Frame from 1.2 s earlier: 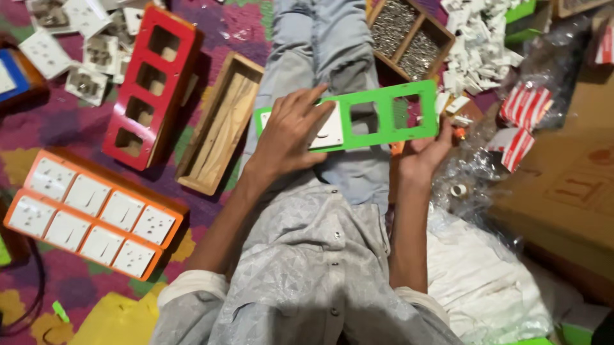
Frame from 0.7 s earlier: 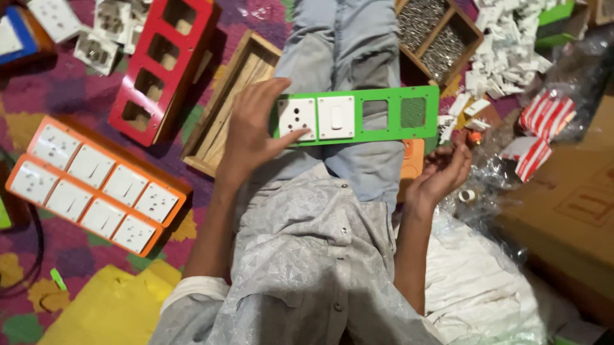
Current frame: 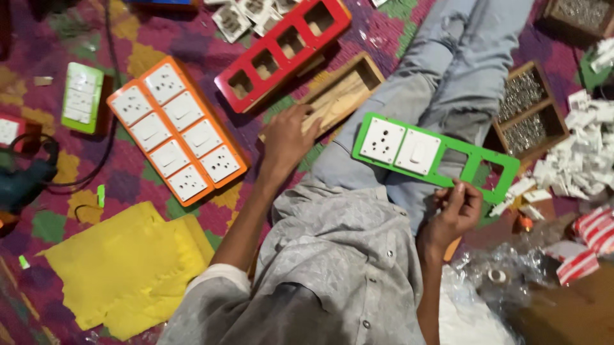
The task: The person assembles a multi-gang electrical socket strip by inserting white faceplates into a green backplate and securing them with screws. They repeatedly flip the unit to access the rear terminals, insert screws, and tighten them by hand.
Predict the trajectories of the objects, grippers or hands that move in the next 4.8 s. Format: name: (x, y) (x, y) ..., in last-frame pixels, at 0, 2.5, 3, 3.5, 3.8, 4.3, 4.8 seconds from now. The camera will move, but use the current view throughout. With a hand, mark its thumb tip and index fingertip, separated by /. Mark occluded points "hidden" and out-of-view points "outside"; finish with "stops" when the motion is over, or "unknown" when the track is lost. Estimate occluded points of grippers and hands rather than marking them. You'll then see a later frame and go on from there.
white switch module: hidden hidden hidden hidden (483, 142) (457, 170) (452, 166)
left hand: (320, 121)/(311, 110) outside unknown
right hand: (463, 185)/(456, 184) (459, 177)/(454, 174) (459, 180)/(453, 178) (443, 176)/(442, 170) (475, 160)/(517, 144) (451, 168)/(486, 155) (443, 170)/(476, 166)

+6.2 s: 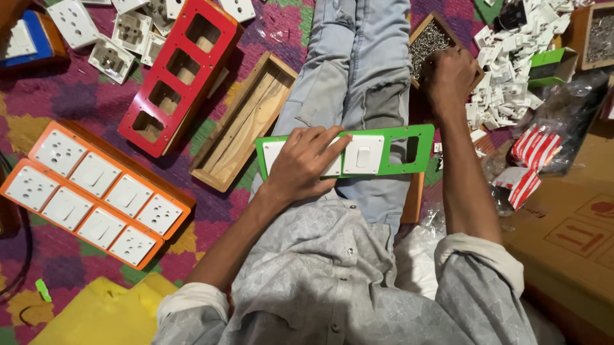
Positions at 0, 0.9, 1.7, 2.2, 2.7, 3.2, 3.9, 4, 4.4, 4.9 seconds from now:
right hand: (433, 71)/(428, 63) (461, 62)/(461, 62) (358, 146)/(364, 143) (355, 146)/(363, 133) (356, 144)/(370, 124) (356, 143)/(365, 127) (352, 143)/(358, 136) (353, 143)/(357, 135) (355, 145)/(358, 129) (356, 148)/(359, 135)

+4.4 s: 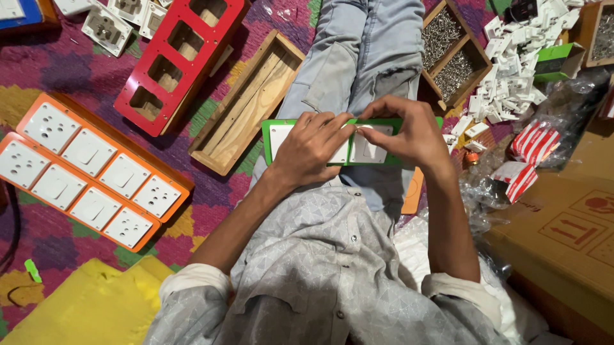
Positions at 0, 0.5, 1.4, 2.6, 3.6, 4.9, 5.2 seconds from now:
green four-slot plate with socket and switch: (350, 143) (350, 144) (348, 141) (347, 89) (349, 90) (341, 89) (341, 89)
white switch module: (370, 145) (369, 145) (370, 141) (351, 75) (351, 77) (344, 74) (343, 74)
left hand: (337, 167)/(350, 125) (339, 167)/(351, 122) (340, 165)/(355, 123) (316, 99)/(357, 93) (318, 97)/(351, 102) (308, 95)/(345, 92) (309, 93)/(346, 92)
right hand: (362, 132)/(366, 116) (362, 135)/(366, 123) (374, 106)/(379, 97) (445, 83)/(446, 80) (364, 104)/(369, 95) (357, 108)/(362, 98) (357, 110)/(362, 98)

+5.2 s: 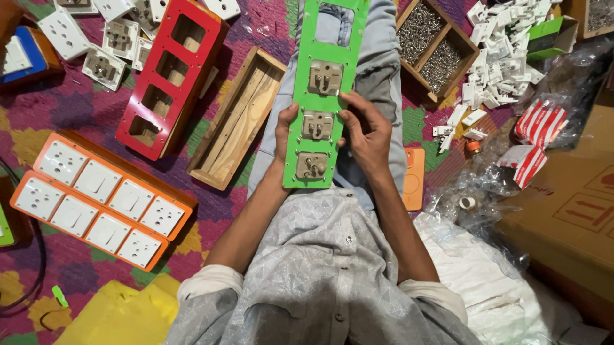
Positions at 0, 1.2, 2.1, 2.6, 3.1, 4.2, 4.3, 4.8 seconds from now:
green four-slot plate with socket and switch: (324, 94) (339, 144) (330, 131) (329, 128) stops
white switch module: (324, 79) (363, 144) (347, 130) (348, 124) stops
left hand: (293, 102)/(330, 95) (325, 172)/(352, 128) (322, 166)/(350, 127) (325, 164)/(351, 124) (327, 166)/(351, 126) (325, 146)/(348, 124) (324, 145)/(349, 120) (328, 151)/(348, 94)
right hand: (343, 112)/(347, 100) (421, 51)/(416, 26) (457, 71)/(464, 70) (374, 152)/(379, 145) (367, 148)/(374, 141) (354, 142)/(387, 87) (352, 143)/(387, 85) (361, 142)/(382, 87)

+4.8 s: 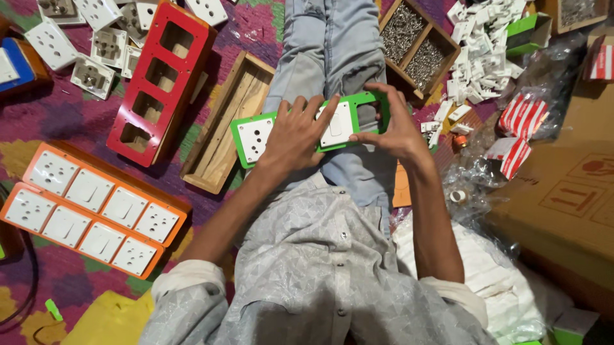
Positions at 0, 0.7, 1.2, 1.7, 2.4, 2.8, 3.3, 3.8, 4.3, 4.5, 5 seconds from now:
green four-slot plate with socket and switch: (315, 127) (314, 133) (314, 133) (345, 113) (329, 115) (330, 120) (331, 116) (333, 115) (337, 121) (338, 123) (339, 127)
white switch module: (336, 124) (337, 128) (337, 128) (344, 112) (335, 104) (335, 107) (337, 104) (341, 105) (347, 111) (348, 113) (350, 117)
left hand: (320, 150)/(336, 94) (322, 153)/(337, 96) (317, 156)/(335, 98) (334, 162)/(365, 112) (307, 109)/(337, 92) (307, 124)/(322, 85) (308, 126)/(322, 86) (313, 128)/(331, 83) (317, 117)/(340, 89) (318, 119)/(340, 91) (319, 120)/(345, 93)
right hand: (351, 141)/(369, 86) (355, 146)/(369, 89) (357, 145)/(370, 90) (402, 83)/(384, 90) (418, 80)/(418, 68) (418, 76)/(422, 71) (419, 75)/(423, 72) (350, 89)/(350, 78) (352, 94)/(350, 82) (351, 95)/(350, 84) (355, 98)/(352, 87)

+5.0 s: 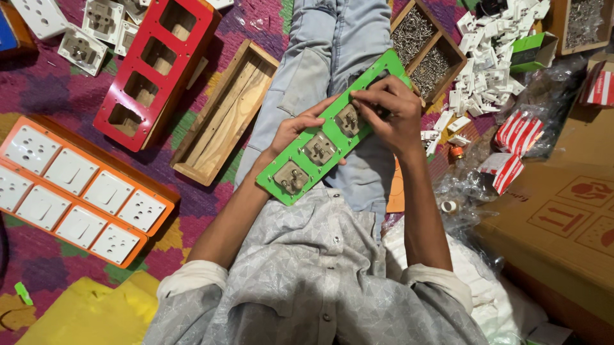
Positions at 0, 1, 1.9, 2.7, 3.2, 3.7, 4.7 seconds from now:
green four-slot plate with socket and switch: (339, 129) (334, 131) (333, 131) (328, 117) (328, 108) (319, 105) (320, 105)
white switch module: (350, 121) (350, 121) (350, 119) (335, 97) (328, 101) (320, 96) (321, 94)
left hand: (319, 121)/(347, 96) (315, 121)/(343, 98) (313, 122)/(343, 98) (293, 110)/(336, 82) (333, 106)/(338, 92) (320, 95)/(323, 89) (319, 95)/(324, 89)
right hand: (357, 102)/(356, 90) (367, 106)/(361, 90) (363, 104)/(363, 96) (374, 116)/(375, 92) (340, 130)/(340, 101) (402, 44)/(408, 38) (426, 42)/(421, 36)

